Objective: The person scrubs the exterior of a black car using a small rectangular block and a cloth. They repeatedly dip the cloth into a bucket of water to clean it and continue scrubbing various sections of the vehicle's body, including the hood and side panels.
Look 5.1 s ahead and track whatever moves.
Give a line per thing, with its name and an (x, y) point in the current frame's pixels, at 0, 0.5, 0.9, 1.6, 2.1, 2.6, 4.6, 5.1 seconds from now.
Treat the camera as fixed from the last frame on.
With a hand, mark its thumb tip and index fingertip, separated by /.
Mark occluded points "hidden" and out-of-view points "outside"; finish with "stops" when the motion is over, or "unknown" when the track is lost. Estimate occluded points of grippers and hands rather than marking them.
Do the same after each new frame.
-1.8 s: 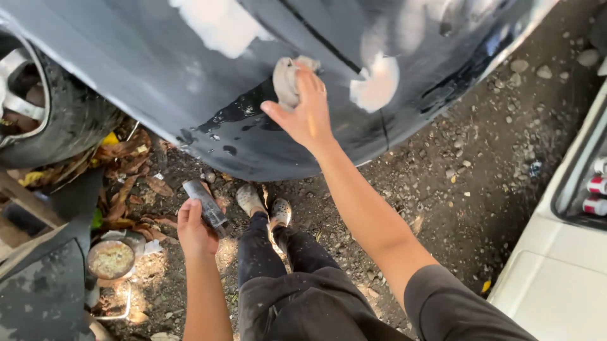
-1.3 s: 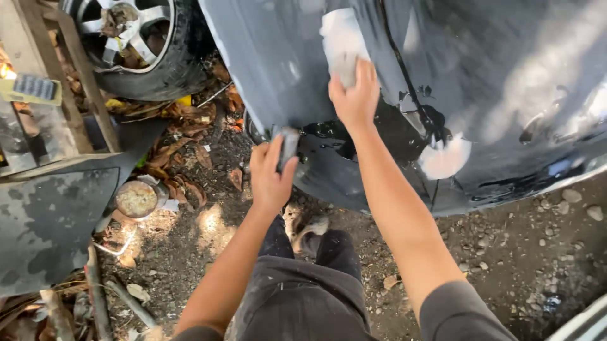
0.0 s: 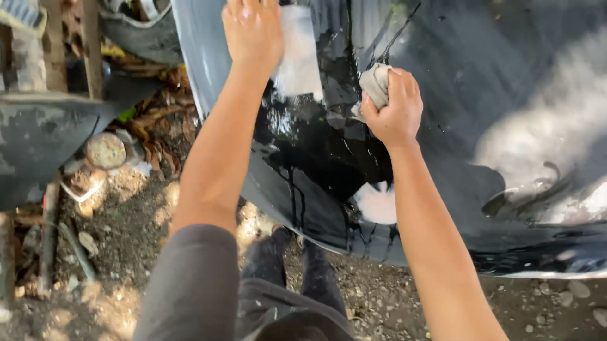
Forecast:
dark rectangular sanding block: hidden (289, 70) (291, 75) (273, 47) (276, 42) (272, 16) (321, 86) hidden
beige cloth: (376, 87) (374, 78) (388, 55) (386, 58) (390, 54) (390, 58) (387, 59) (383, 64)
left hand: (271, 18)/outside (289, 80)/(281, 43) (295, 87)/(288, 57) (272, 49)/(261, 18) (262, 38)/(250, 1) (286, 52)/(282, 21) (310, 98)/(311, 66) (294, 51)/(288, 21)
right hand: (366, 90)/(385, 70) (366, 88)/(380, 64) (379, 71)/(395, 46) (379, 70)/(392, 47) (379, 72)/(394, 45) (379, 71)/(393, 49) (379, 70)/(394, 50) (364, 90)/(389, 47)

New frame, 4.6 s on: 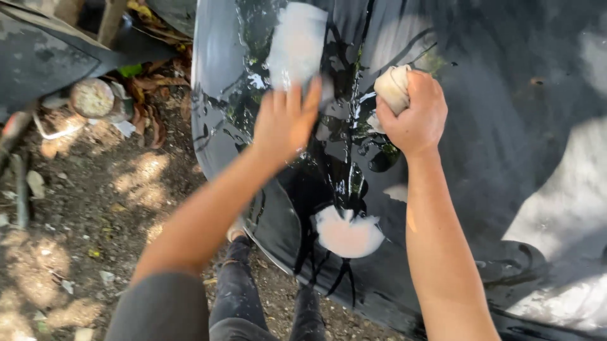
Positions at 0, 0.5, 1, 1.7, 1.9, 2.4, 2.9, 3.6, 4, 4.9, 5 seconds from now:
dark rectangular sanding block: (318, 92) hidden hidden (281, 92) outside (294, 31) (274, 75) outside outside (299, 40) (294, 93)
beige cloth: (393, 88) (387, 92) (344, 31) outside stops
left hand: (304, 102)/(313, 66) (303, 50)/(304, 15) (332, 33)/outside (234, 75)/(194, 31) (237, 82)/(192, 42) (236, 80)/(193, 41) (233, 72)/(191, 38) (237, 84)/(199, 51) (235, 78)/(196, 47) (237, 75)/(201, 45) (235, 71)/(194, 41)
right hand: (381, 95)/(402, 79) (362, 112)/(397, 74) outside (284, 99)/(289, 63) (288, 19)/outside (297, 14)/outside (284, 17)/outside (278, 25)/outside (276, 33)/outside (296, 75)/(308, 34) (299, 93)/(303, 51)

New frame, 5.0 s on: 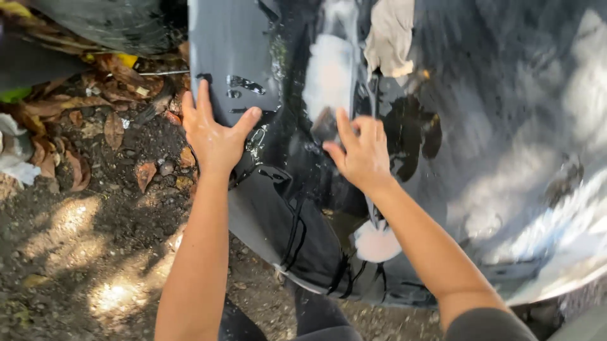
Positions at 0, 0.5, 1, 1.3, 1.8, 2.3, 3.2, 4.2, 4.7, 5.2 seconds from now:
dark rectangular sanding block: (328, 126) (340, 88) (312, 84) (301, 65) (287, 94) (278, 86) (306, 56) (318, 95) (325, 77) (318, 110)
left hand: (254, 108)/(195, 79) (250, 116)/(198, 85) (251, 115)/(197, 84) (252, 115)/(197, 81) (250, 108)/(190, 80) (253, 115)/(198, 86) (251, 117)/(193, 84) (268, 142)/(239, 102) (267, 144)/(237, 105) (270, 153)/(240, 115)
right hand: (329, 124)/(340, 87) (335, 109)/(353, 72) (311, 104)/(326, 71) (302, 87)/(314, 50) (291, 124)/(294, 79) (283, 121)/(287, 73) (302, 77)/(320, 38) (312, 116)/(335, 86) (315, 98)/(343, 66) (311, 125)/(333, 95)

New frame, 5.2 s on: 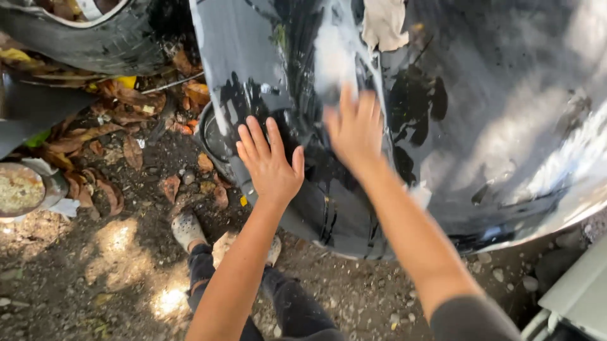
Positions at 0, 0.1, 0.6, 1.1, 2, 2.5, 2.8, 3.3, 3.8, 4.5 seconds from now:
dark rectangular sanding block: (334, 99) (334, 51) (314, 33) (292, 72) (300, 53) (296, 110) (296, 128) (311, 29) (328, 1) (325, 34)
left hand: (297, 146)/(266, 118) (298, 148)/(268, 120) (300, 151)/(270, 124) (297, 152)/(267, 127) (299, 167)/(277, 138) (303, 161)/(279, 133) (300, 162)/(276, 135) (303, 161)/(279, 131) (303, 162)/(280, 133) (309, 176)/(283, 137)
right hand: (329, 113)/(346, 81) (326, 69)/(350, 38) (316, 56)/(333, 20) (286, 100)/(307, 61) (298, 78)/(316, 37) (318, 59)/(340, 24) (318, 66)/(342, 30) (315, 27)/outside (318, 41)/(336, 7) (318, 55)/(341, 18)

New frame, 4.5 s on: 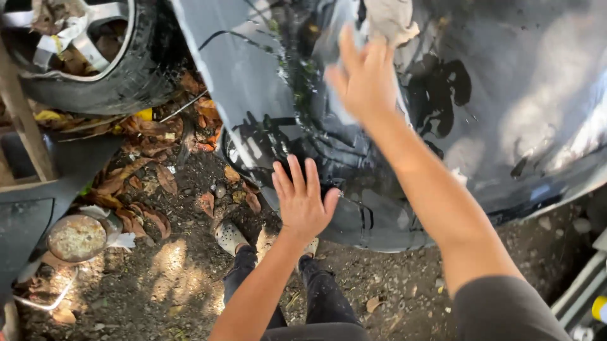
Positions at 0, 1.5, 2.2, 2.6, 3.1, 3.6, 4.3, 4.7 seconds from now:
dark rectangular sanding block: (331, 49) (374, 151) (359, 123) (338, 72) (359, 106) (367, 102) (362, 123) (345, 111)
beige cloth: (390, 19) hidden (445, 75) (449, 78) (454, 84) (473, 86) (451, 84) (449, 86)
left hand: (339, 191)/(308, 160) (373, 159)/(383, 131) (361, 130)/(367, 104) (342, 92)/(345, 64) (360, 134)/(371, 106) (368, 106)/(366, 91) (365, 133)/(372, 107) (349, 115)/(354, 84)

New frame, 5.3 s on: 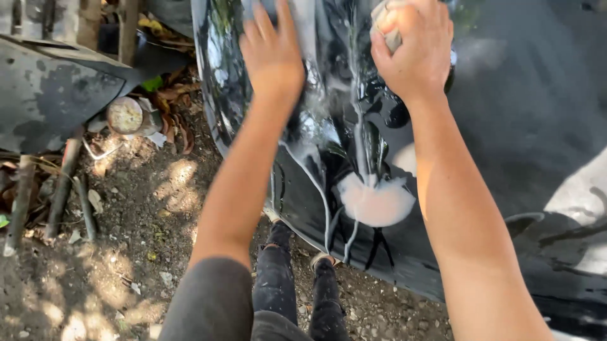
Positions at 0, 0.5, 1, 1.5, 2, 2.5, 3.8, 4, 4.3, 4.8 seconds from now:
dark rectangular sanding block: (269, 11) (253, 17) (265, 52) (290, 71) (289, 27) outside outside outside outside (318, 22)
beige cloth: (386, 25) (391, 22) (390, 28) (390, 26) (395, 22) (395, 26) (403, 23) (404, 34) (409, 28) (415, 27)
left hand: (284, 46)/(284, 15) (287, 65)/(283, 38) (276, 72)/(281, 42) (259, 25)/outside outside outside outside outside outside (303, 7)/outside
right hand: (380, 40)/(390, 34) (388, 37)/(399, 25) (385, 40)/(395, 32) (384, 41)/(393, 33) (386, 38)/(398, 30) (384, 37)/(396, 34) (392, 40)/(406, 37) (394, 40)/(408, 39) (399, 37)/(411, 38) (405, 38)/(416, 41)

